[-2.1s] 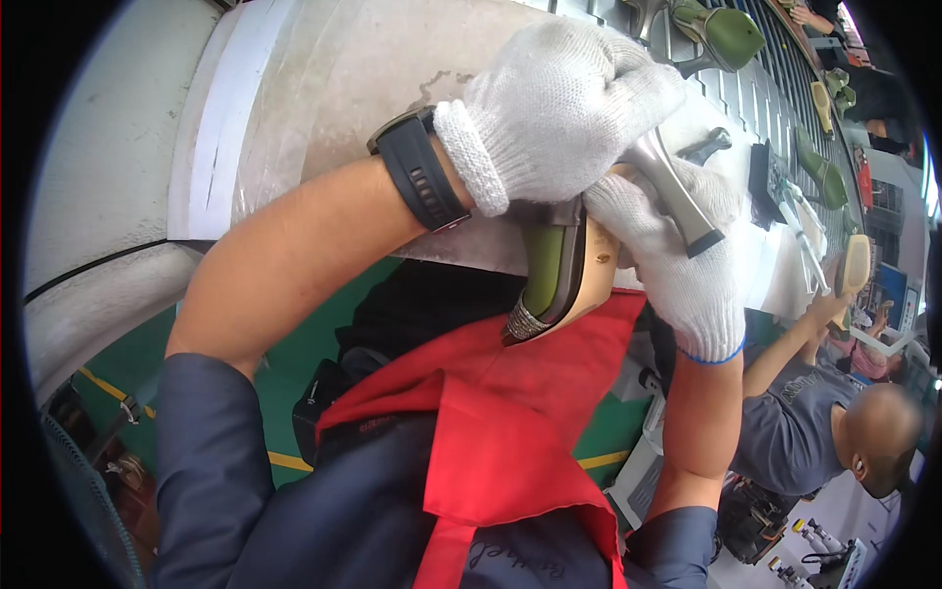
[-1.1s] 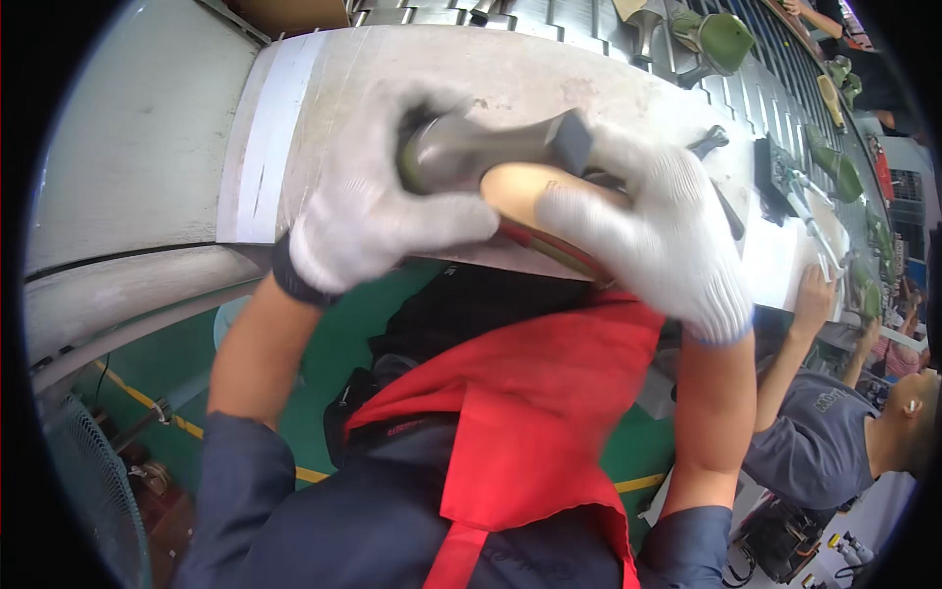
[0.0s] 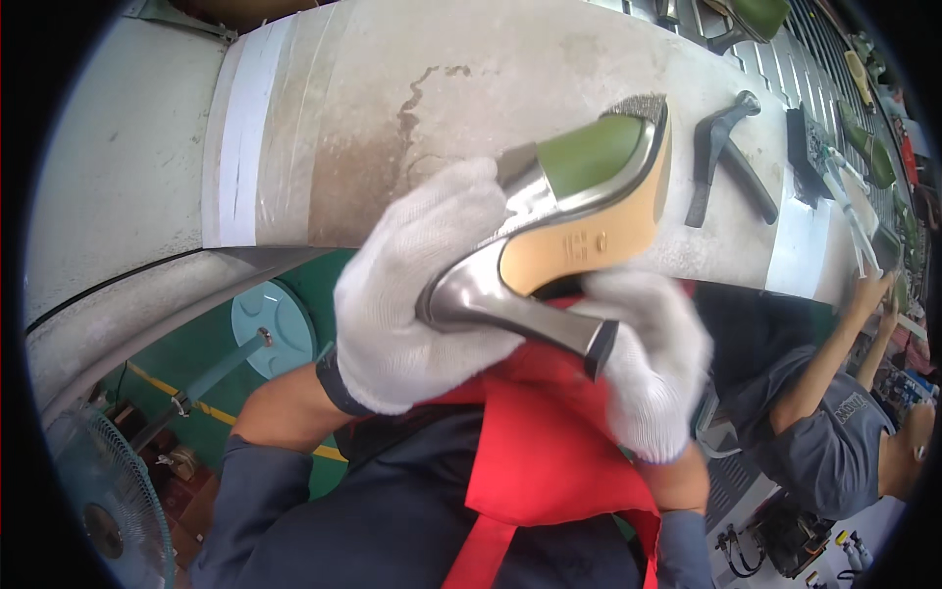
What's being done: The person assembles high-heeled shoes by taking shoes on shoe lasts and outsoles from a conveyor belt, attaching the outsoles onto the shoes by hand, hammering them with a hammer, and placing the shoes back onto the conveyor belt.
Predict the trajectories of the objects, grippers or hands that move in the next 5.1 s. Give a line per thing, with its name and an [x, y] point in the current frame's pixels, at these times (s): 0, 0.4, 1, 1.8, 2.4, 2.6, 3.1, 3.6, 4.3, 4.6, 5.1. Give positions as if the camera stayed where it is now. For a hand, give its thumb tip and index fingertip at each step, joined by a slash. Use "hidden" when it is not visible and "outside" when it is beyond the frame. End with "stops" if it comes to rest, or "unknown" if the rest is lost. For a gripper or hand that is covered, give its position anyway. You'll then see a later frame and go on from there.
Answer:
green-lasted high-heeled shoe with silver heel and tan sole: [545, 228] [556, 344] [550, 342] [559, 331] [550, 257] [512, 184] [567, 169] [591, 155] [581, 169] [577, 176] [561, 180]
dark claw hammer: [724, 152] [724, 152] [724, 152] [724, 152] [724, 152] [724, 152] [730, 234] [745, 205] [747, 200] [757, 221] [656, 316]
left hand: [532, 334]/[497, 209] [515, 336]/[531, 259] [552, 343]/[546, 276] [568, 339]/[556, 288] [579, 260]/[560, 183] [548, 167]/[557, 111] [577, 160]/[629, 75] [552, 184]/[639, 97] [552, 197]/[633, 82] [563, 182]/[633, 78] [586, 154]/[630, 83]
right hand: [590, 325]/[595, 277] [561, 408]/[535, 300] [505, 418]/[506, 350] [549, 388]/[534, 330] [500, 369]/[505, 330] [628, 257]/[626, 220] [700, 194]/[706, 147] [710, 184]/[676, 154] [718, 171]/[671, 154] [690, 215]/[695, 158] [600, 279]/[607, 231]

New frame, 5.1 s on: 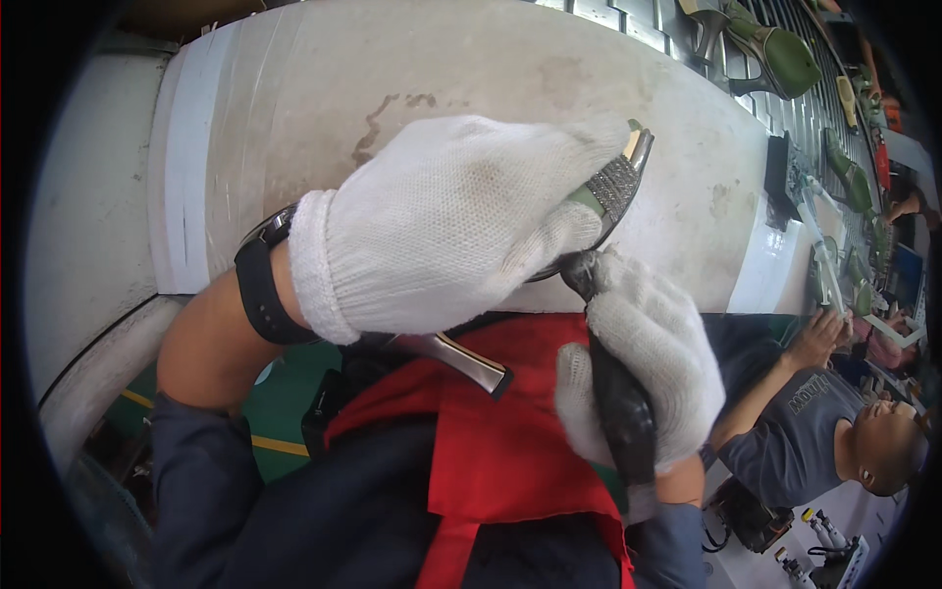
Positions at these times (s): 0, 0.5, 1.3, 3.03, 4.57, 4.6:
green-lasted high-heeled shoe with silver heel and tan sole: [530, 243] [500, 237] [503, 246] [546, 232] [536, 355] [524, 340]
dark claw hammer: [618, 390] [570, 405] [516, 426] [730, 255] [790, 515] [773, 523]
left hand: [559, 217]/[614, 133] [555, 206]/[581, 129] [545, 210]/[542, 165] [566, 241]/[596, 127] [617, 382]/[733, 359] [602, 382]/[698, 367]
right hand: [564, 339]/[576, 304] [508, 355]/[535, 314] [493, 352]/[504, 319] [677, 232]/[670, 188] [712, 533]/[767, 436] [693, 539]/[748, 450]

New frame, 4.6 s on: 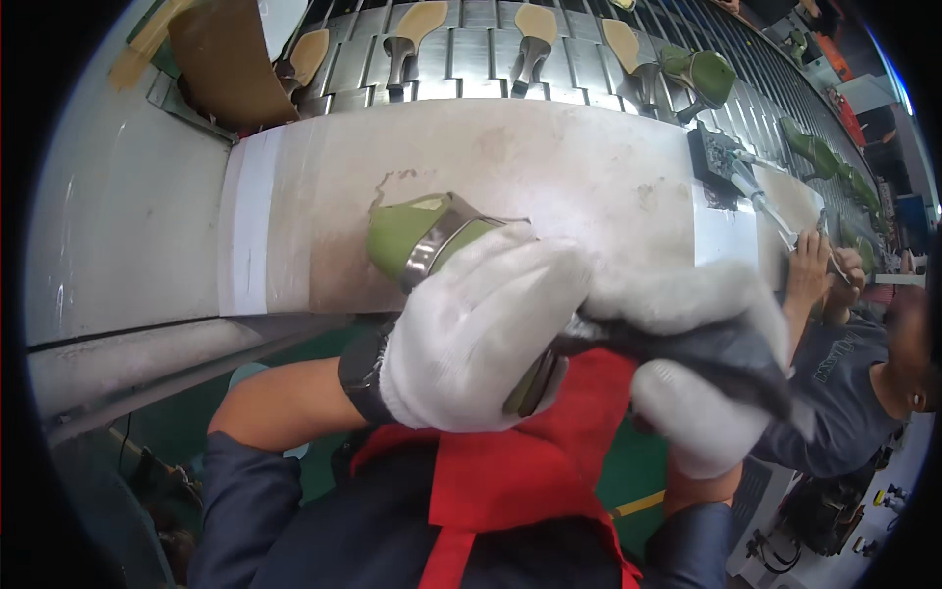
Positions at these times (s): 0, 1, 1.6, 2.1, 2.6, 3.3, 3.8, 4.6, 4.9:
green-lasted high-heeled shoe with silver heel and tan sole: [464, 272] [424, 243] [428, 238] [433, 238] [428, 235] [433, 234] [426, 229] [434, 236] [431, 239]
dark claw hammer: [699, 353] [623, 287] [534, 334] [538, 378] [534, 286] [566, 239] [441, 125] [472, 125] [480, 134]
left hand: [543, 320]/[579, 262] [469, 281]/[473, 253] [474, 291]/[473, 261] [472, 278]/[479, 245] [476, 284]/[476, 265] [485, 295]/[478, 274] [463, 291]/[470, 275] [446, 307]/[433, 165] [445, 304]/[434, 161]
right hand: [620, 392]/[644, 305] [613, 358]/[629, 258] [531, 368]/[516, 327] [523, 414]/[519, 364] [512, 340]/[540, 285] [538, 281]/[547, 261] [494, 141]/[475, 140] [513, 89]/[501, 111] [523, 119]/[499, 116]

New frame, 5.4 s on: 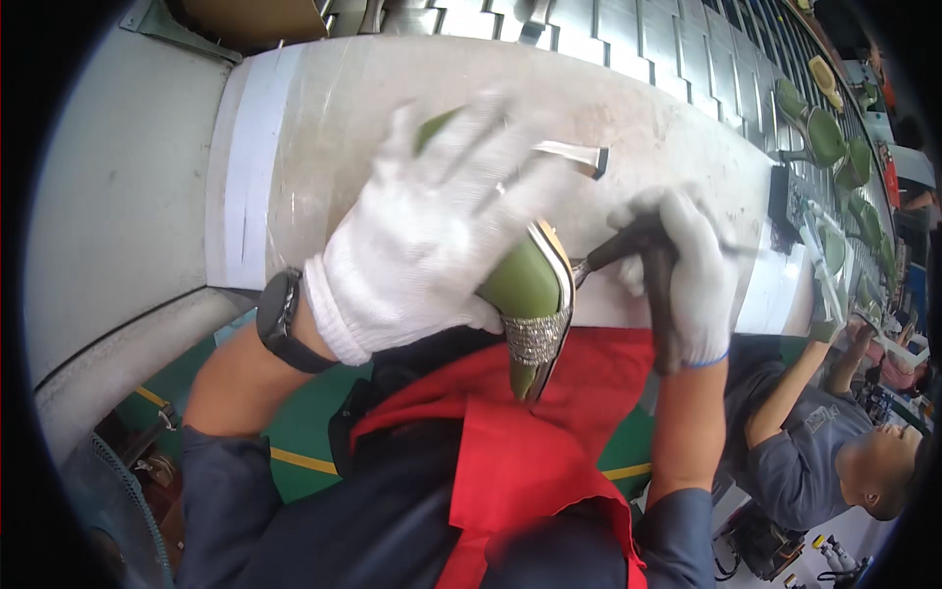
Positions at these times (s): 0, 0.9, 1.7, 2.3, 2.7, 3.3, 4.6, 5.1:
green-lasted high-heeled shoe with silver heel and tan sole: [508, 243] [526, 242] [536, 239] [549, 226] [727, 134] [774, 70] stops
dark claw hammer: [651, 250] [685, 322] [663, 368] [713, 279] [751, 218] stops
green-lasted shoe with rhinestone strap and yellow underside: hidden hidden hidden hidden outside outside outside [427, 195]
tan outsole with silver high heel: hidden hidden hidden hidden outside outside [656, 107] [661, 122]
left hand: [483, 289]/[563, 162] [519, 276]/[591, 224] [532, 274]/[600, 220] [540, 279]/[610, 206] [681, 122]/[686, 127] [608, 12]/[598, 1] [452, 74]/outside [286, 265]/[276, 199]
right hand: [680, 184]/[650, 192] [750, 306]/[696, 284] [683, 362]/[657, 340] [705, 258]/[714, 217] [661, 235]/[775, 187] [726, 79]/[787, 63] [625, 178]/[634, 164] [625, 149]/[608, 166]

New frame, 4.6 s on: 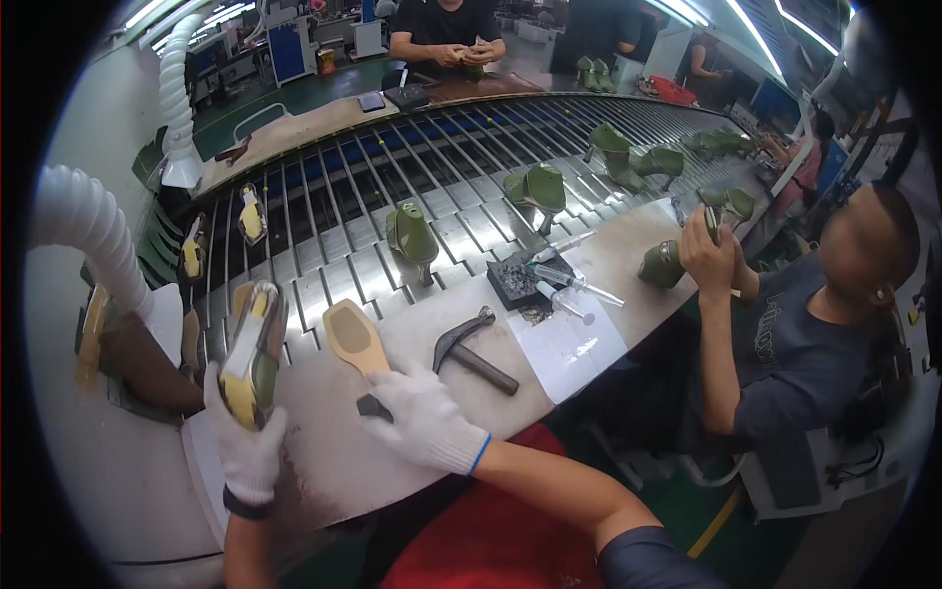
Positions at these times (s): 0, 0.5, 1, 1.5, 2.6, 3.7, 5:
green-lasted shoe with rhinestone strap and yellow underside: [253, 353] [273, 466] [229, 470] [250, 459] [295, 501] [278, 495] [265, 539]
tan outsole with silver high heel: [361, 350] [370, 354] [347, 357] [448, 493] [348, 531] [343, 521] [292, 560]
left hand: [272, 404]/[216, 358] [248, 515]/[231, 486] [174, 424]/[175, 389] [211, 408]/[211, 369] [343, 538]/[334, 439] [249, 439]/[311, 444] [253, 522]/[260, 506]
right hand: [367, 404]/[379, 388] [346, 394]/[367, 400] [343, 401]/[352, 390] [527, 497]/[499, 474] [387, 531]/[373, 531] [369, 520]/[360, 523] [347, 569]/[348, 557]

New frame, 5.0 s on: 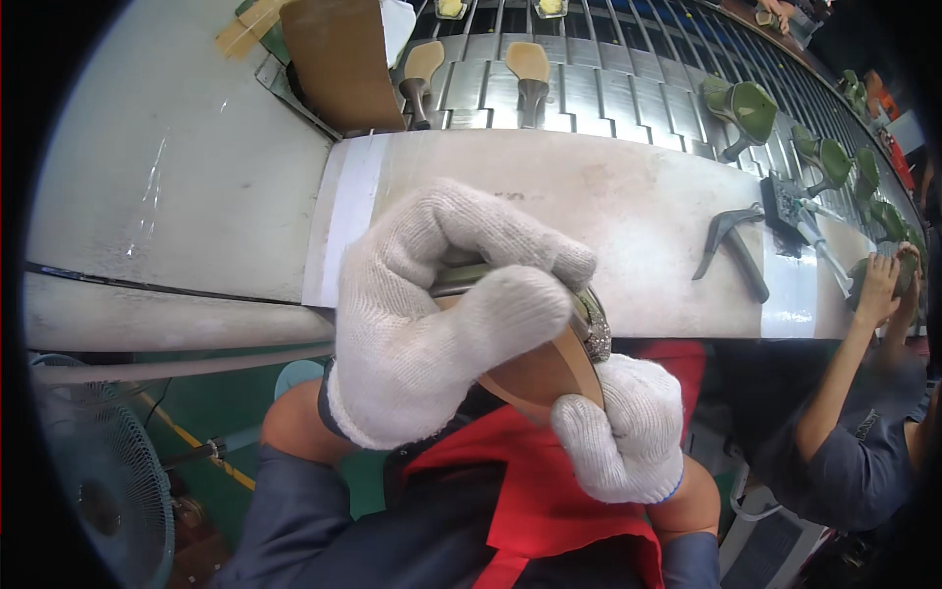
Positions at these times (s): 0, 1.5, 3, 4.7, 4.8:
green-lasted shoe with rhinestone strap and yellow underside: [545, 317] [549, 205] [560, 283] [578, 293] [578, 293]
tan outsole with silver high heel: [530, 368] [512, 230] [573, 313] [612, 293] [612, 293]
left hand: [548, 273]/[534, 254] [459, 87]/[514, 61] [521, 185]/[608, 233] [635, 163]/[647, 179] [636, 164]/[647, 179]
right hand: [545, 404]/[551, 385] [535, 274]/[546, 292] [585, 329]/[585, 288] [600, 249]/[602, 217] [595, 249]/[601, 217]

